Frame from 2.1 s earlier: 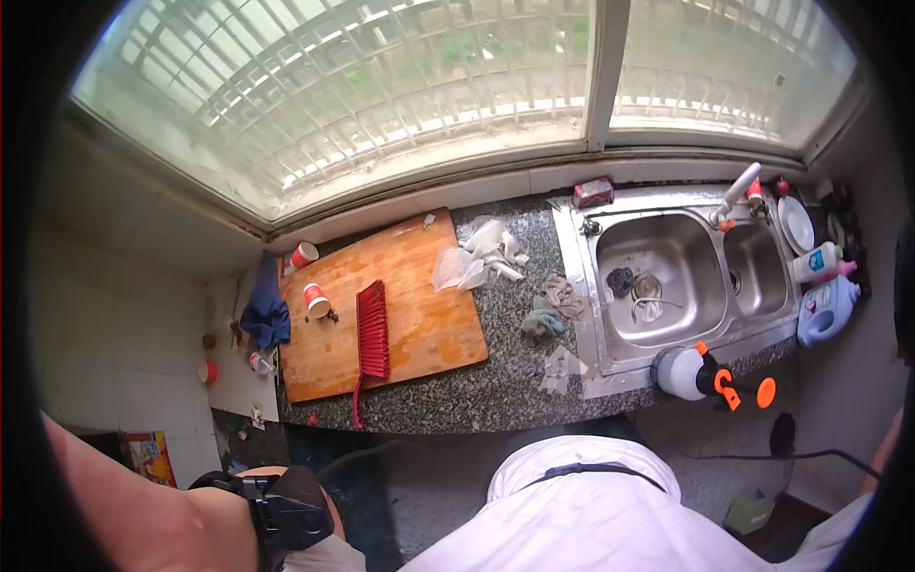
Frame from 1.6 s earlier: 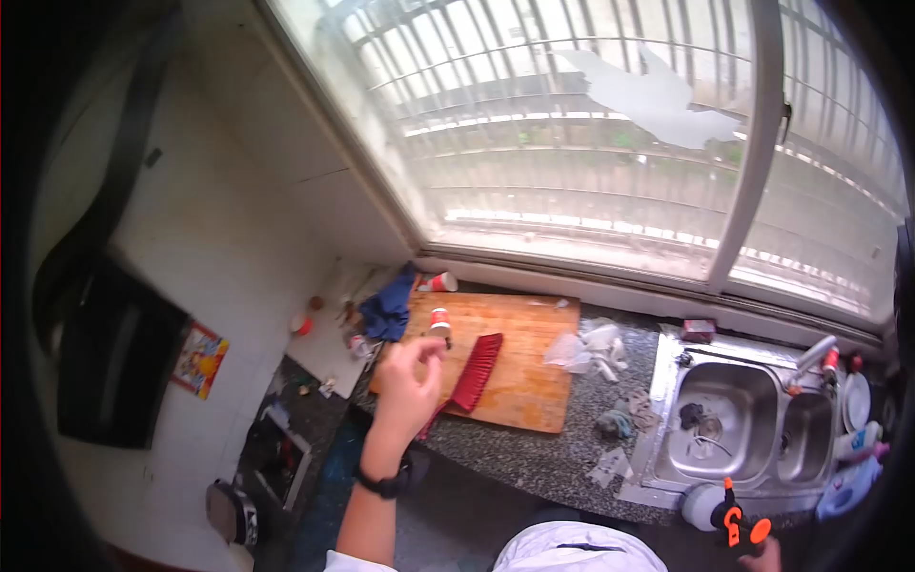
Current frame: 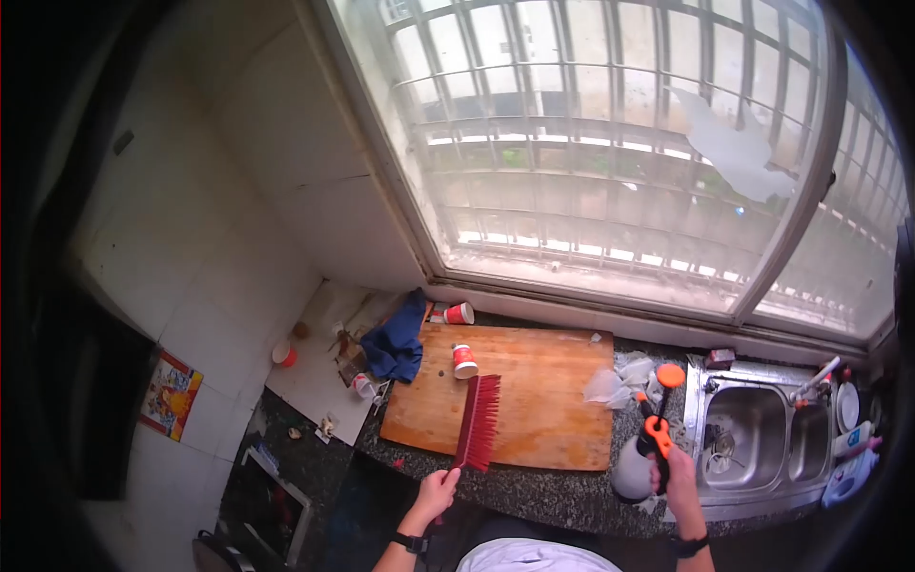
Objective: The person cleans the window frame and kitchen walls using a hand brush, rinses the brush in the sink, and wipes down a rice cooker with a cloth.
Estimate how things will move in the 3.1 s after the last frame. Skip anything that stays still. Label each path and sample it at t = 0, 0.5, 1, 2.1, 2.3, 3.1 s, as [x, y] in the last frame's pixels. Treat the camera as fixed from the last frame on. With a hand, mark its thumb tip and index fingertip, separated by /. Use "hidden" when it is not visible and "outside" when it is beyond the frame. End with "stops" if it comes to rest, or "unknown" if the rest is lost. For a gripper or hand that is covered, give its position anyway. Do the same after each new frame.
red hand brush: [475, 429] [399, 411] [388, 387] [437, 334] [434, 309] [489, 307]
pump spray bottle with orange and black top: [639, 465] [461, 355] [453, 334] [709, 405] [729, 432] [733, 502]
left hand: [457, 471]/[456, 486] [378, 445]/[376, 455] [365, 417]/[364, 429] [432, 361]/[431, 366] [436, 326]/[435, 329] [496, 315]/[503, 322]
right hand: [675, 445]/[653, 460] [454, 305]/[450, 330] [445, 289]/[440, 301] [750, 367]/[731, 382] [775, 389]/[756, 405] [767, 521]/[748, 522]

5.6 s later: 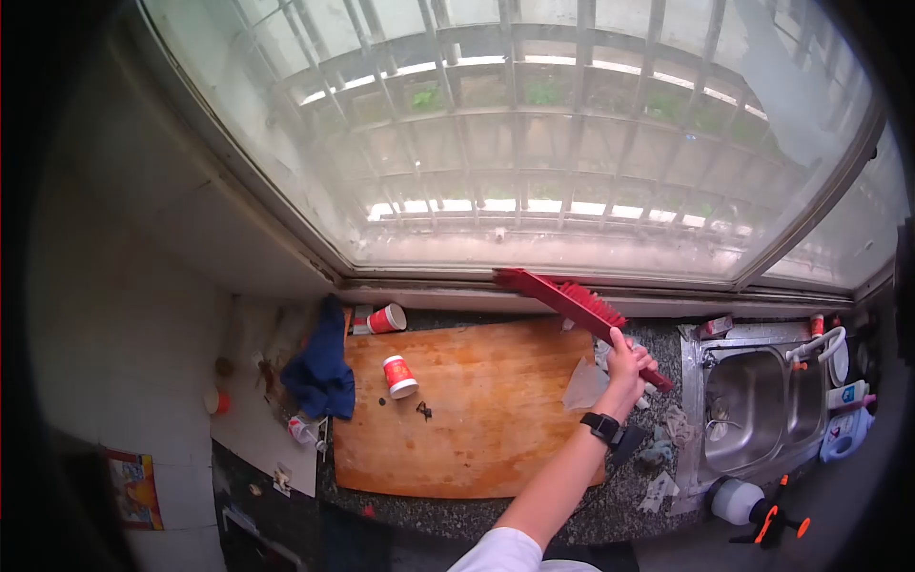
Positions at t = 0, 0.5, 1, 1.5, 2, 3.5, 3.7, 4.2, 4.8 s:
red hand brush: hidden [406, 279] [423, 286] [444, 293] [386, 285] [489, 299] [589, 310] [593, 301] [576, 393]

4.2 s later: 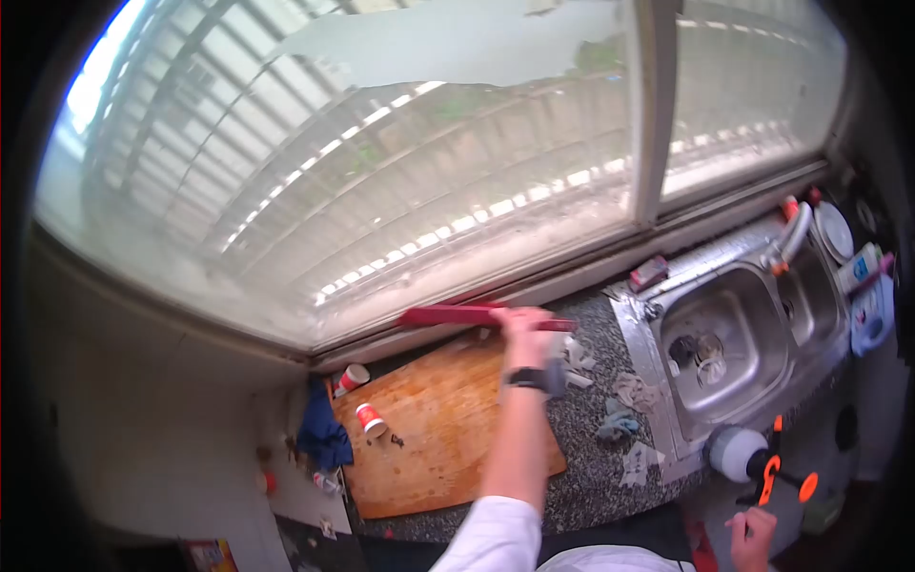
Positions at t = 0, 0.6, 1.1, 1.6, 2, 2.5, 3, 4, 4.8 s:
red hand brush: [465, 315] [470, 399] [331, 361] [356, 340] [353, 344] [451, 306] [442, 311] [501, 291] [499, 296]
left hand: [486, 312]/[515, 313] [455, 444]/[447, 443] [309, 393]/[297, 392] [323, 364]/[316, 346] [317, 368]/[316, 347] [406, 334]/[416, 310] [390, 339]/[404, 317] [449, 319]/[466, 291] [440, 328]/[459, 302]
right hand: [741, 512]/[736, 519] [608, 476]/[609, 469] [531, 503]/[536, 500] [544, 492]/[549, 491] [572, 495]/[573, 494] [595, 527]/[593, 523] [630, 527]/[630, 524] [695, 512]/[693, 507] [706, 526]/[704, 520]

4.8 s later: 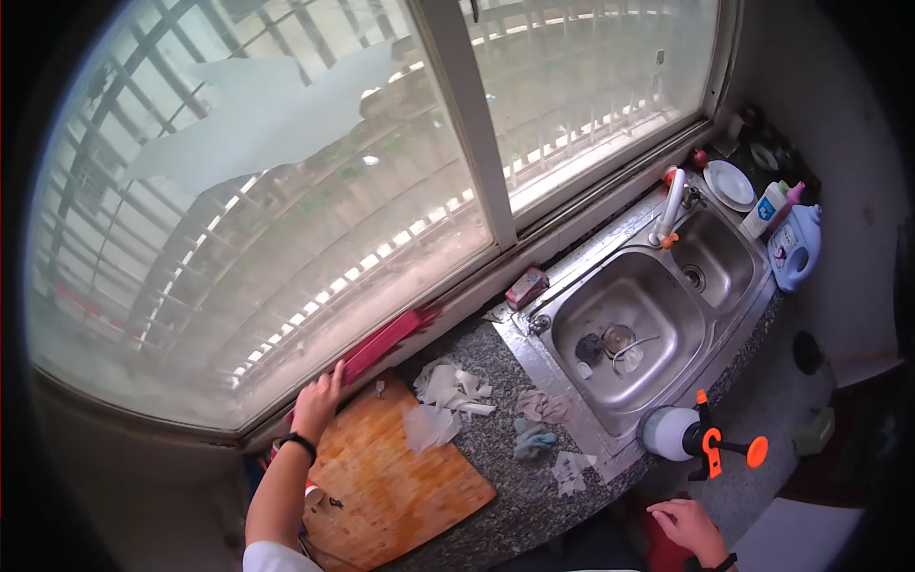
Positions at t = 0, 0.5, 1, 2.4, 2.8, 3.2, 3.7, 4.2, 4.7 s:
red hand brush: [375, 349] [369, 355] [291, 408] [508, 451] [602, 419] [638, 321] [661, 271] [657, 263] [647, 287]
left hand: [329, 390]/[338, 363] [339, 392]/[341, 368] [258, 446]/[256, 425] [507, 527]/[522, 517] [595, 434]/[608, 434] [636, 339]/[646, 339] [662, 284]/[670, 287] [659, 273]/[668, 282] [669, 317]/[670, 326]
right hand: [655, 516]/[651, 510] [596, 565]/[595, 559] outside [730, 500]/[730, 495] [779, 395]/[775, 383] [700, 255]/[697, 238] [684, 263]/[672, 261] [679, 260]/[666, 277] [633, 273]/[624, 277]

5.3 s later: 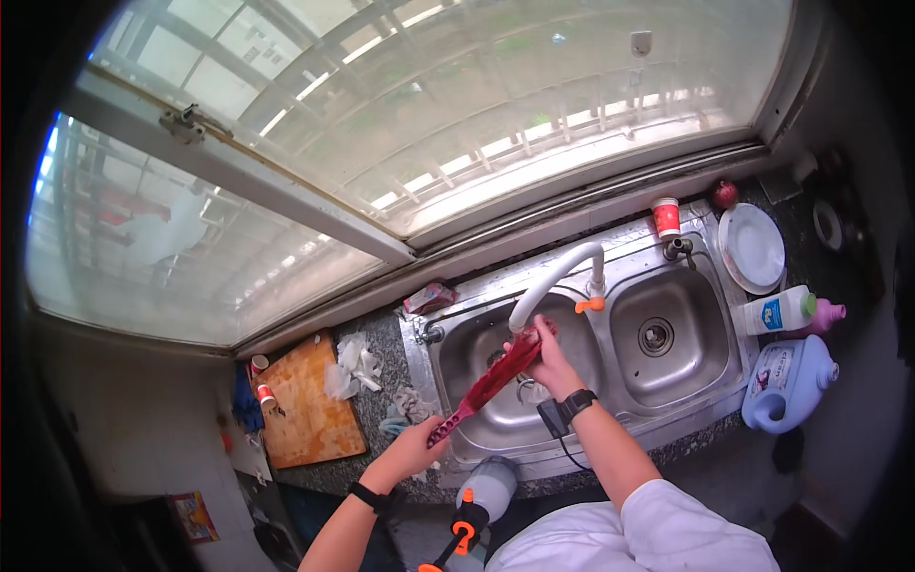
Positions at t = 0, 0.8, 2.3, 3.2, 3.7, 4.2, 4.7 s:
red hand brush: [499, 375] [494, 373] [541, 359] [535, 351] [516, 347] [472, 370] [415, 418]
left hand: [450, 443]/[445, 428] [429, 423]/[422, 413] [531, 334]/[523, 342] [506, 353]/[514, 342] [510, 357]/[511, 351] [454, 388]/[450, 374] [410, 426]/[406, 418]
right hand: [544, 317]/[520, 327] [545, 311]/[523, 317] [540, 363]/[538, 360] [577, 364]/[560, 348] [554, 355]/[573, 345] [570, 325]/[560, 307] [473, 419]/[454, 397]

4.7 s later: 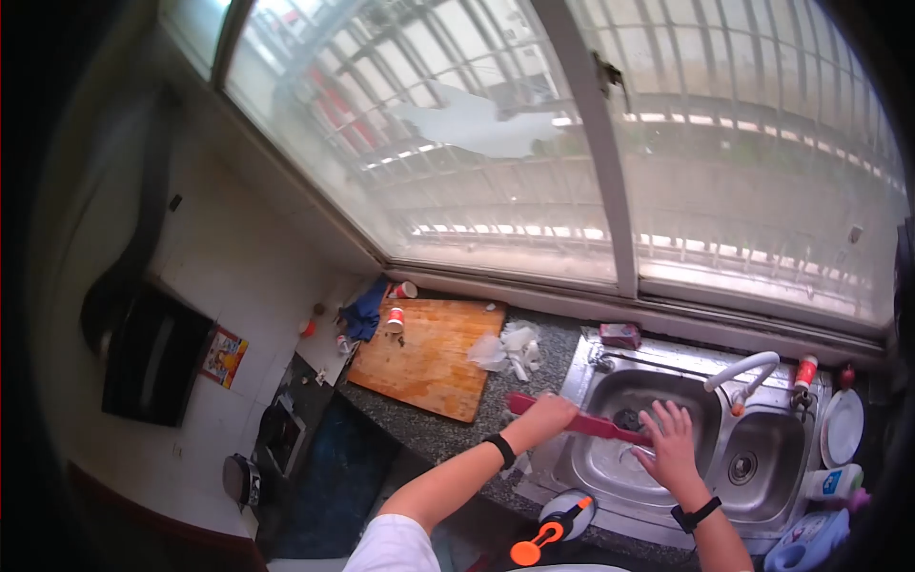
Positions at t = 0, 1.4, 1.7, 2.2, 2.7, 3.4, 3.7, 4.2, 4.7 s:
red hand brush: [575, 419] [418, 277] [388, 265] [480, 277] [388, 267] [403, 266] [458, 274] [610, 302] [545, 290]
left hand: [565, 423]/[568, 414] [332, 440]/[334, 442] [328, 465]/[331, 468] [345, 428]/[346, 429] [351, 405]/[352, 407] [356, 408]/[358, 408] [358, 411]/[360, 412] [373, 461]/[376, 460] [374, 473]/[377, 473]
right hand: [648, 438]/[654, 412] [441, 285]/[426, 277] [408, 270]/[398, 264] [503, 276]/[484, 273] [412, 273]/[396, 266] [426, 276]/[408, 267] [488, 287]/[465, 274] [656, 332]/[623, 311] [615, 314]/[582, 296]

